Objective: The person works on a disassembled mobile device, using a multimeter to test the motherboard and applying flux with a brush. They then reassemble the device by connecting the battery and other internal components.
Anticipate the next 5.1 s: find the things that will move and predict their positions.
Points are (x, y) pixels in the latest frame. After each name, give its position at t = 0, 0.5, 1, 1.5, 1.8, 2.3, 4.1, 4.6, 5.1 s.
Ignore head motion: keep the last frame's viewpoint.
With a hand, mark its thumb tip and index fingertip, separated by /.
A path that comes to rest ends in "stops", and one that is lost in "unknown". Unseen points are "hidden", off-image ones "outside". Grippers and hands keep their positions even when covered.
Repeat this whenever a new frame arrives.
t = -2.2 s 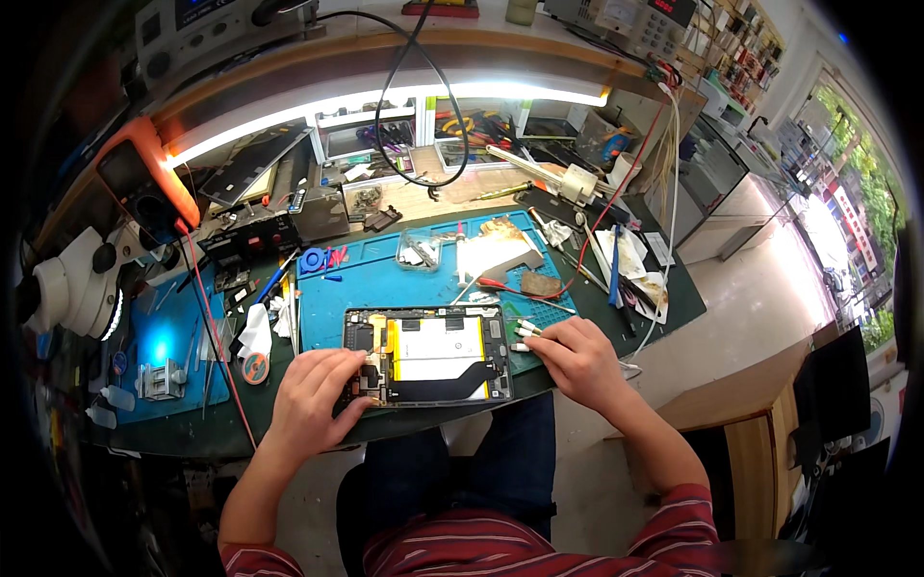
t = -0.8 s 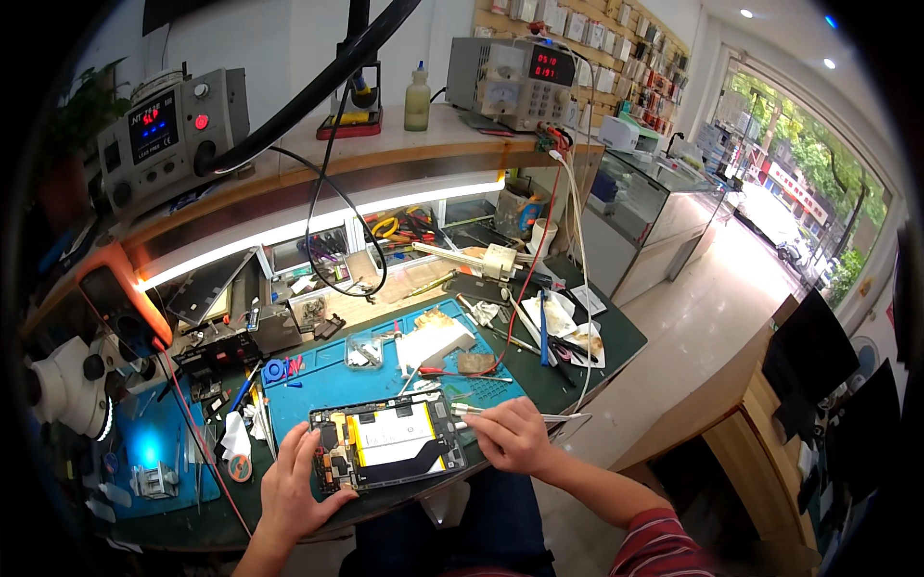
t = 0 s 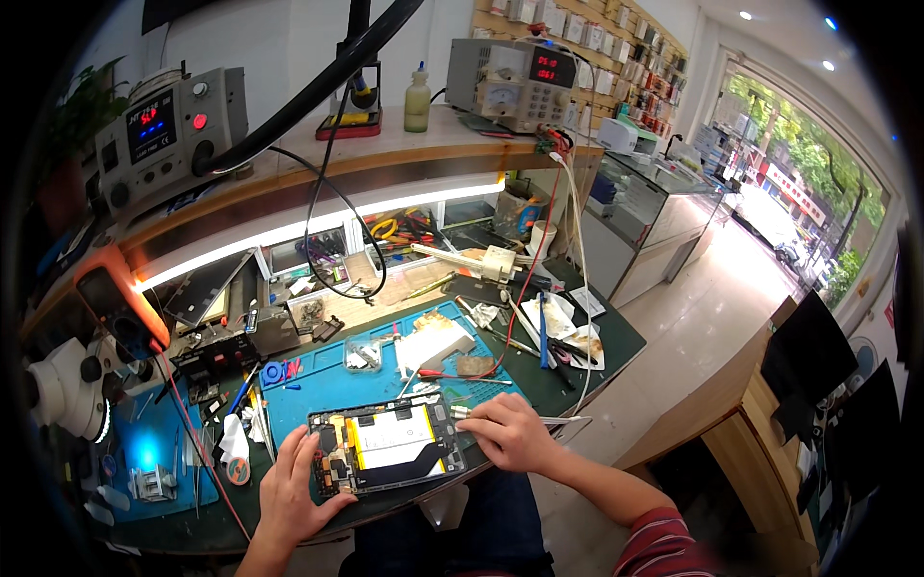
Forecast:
white multi-head charging cable: (463, 414) (471, 408) (487, 321) (474, 324) (474, 324) (474, 324) (474, 324) hidden hidden
black tablet display panel: (206, 287) (206, 287) (206, 287) (206, 287) (206, 287) (206, 287) (328, 420) (337, 416) (348, 424)
left hand: (353, 501)/(312, 439) (354, 499)/(313, 439) (360, 496)/(320, 432) (351, 487)/(333, 448) (353, 485)/(329, 438) (356, 485)/(332, 437) (289, 452)/(271, 427) (378, 426)/(364, 413) (359, 516)/(346, 498)
right hand: (482, 433)/(462, 425) (496, 422)/(465, 413) (503, 332)/(495, 320) (378, 448)/(374, 436) (378, 445)/(375, 442) (381, 447)/(380, 441) (342, 351)/(336, 359) (429, 288)/(395, 280) (387, 336)/(376, 360)

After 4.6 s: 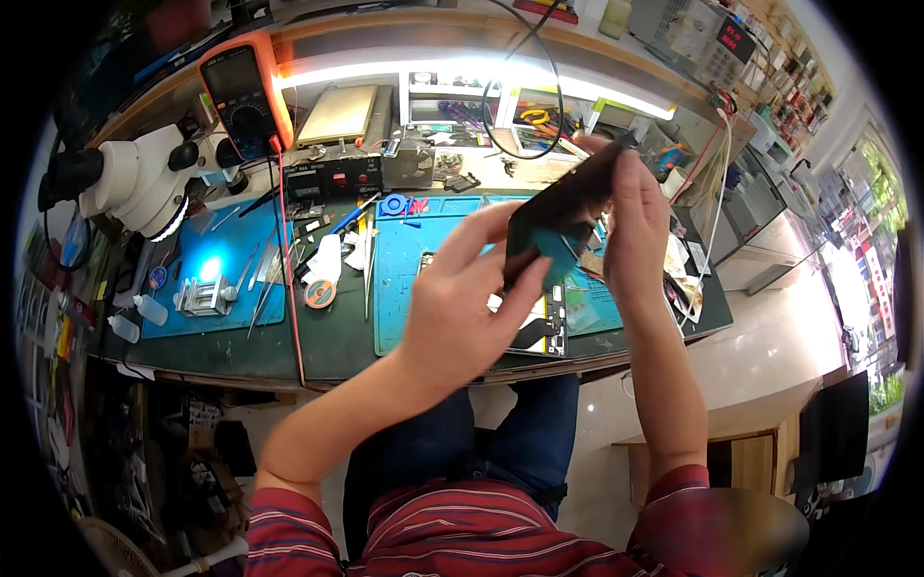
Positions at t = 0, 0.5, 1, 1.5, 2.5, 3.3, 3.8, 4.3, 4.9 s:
black tablet display panel: (563, 209) (524, 244) (476, 223) (487, 211) (487, 212) (486, 207) (489, 206) stops
left hand: (534, 266)/(526, 248) (437, 374)/(437, 349) (466, 377)/(460, 357) (478, 381)/(470, 350) (487, 389)/(468, 343) (490, 389)/(466, 342) (489, 390)/(465, 341) (474, 385)/(463, 334) (480, 389)/(463, 333)
right hand: (628, 156)/(584, 143) (559, 190)/(528, 214) (542, 189)/(508, 220) (569, 188)/(527, 228) (544, 193)/(515, 238) (547, 189)/(517, 232) (549, 188)/(519, 231) (557, 188)/(523, 233) (557, 186)/(523, 233)

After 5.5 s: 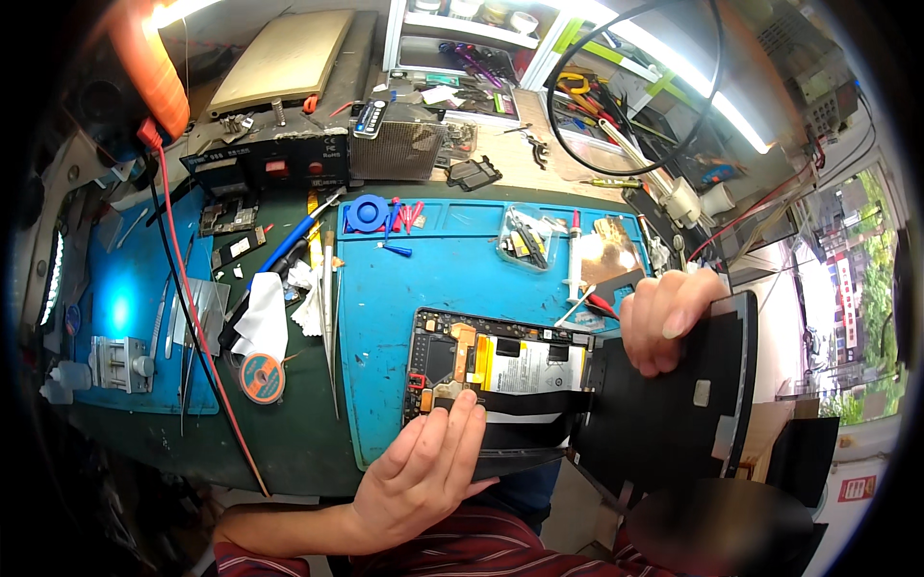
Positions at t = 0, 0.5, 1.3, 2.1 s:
black tablet display panel: (667, 401) (661, 399) (639, 393) (645, 395)
left hand: (485, 470)/(469, 413) (570, 473)/(569, 440) (534, 451)/(566, 425) (413, 407)/(461, 355)
right hand: (736, 316)/(660, 329) (729, 320)/(700, 314) (745, 320)/(700, 290) (748, 304)/(700, 292)

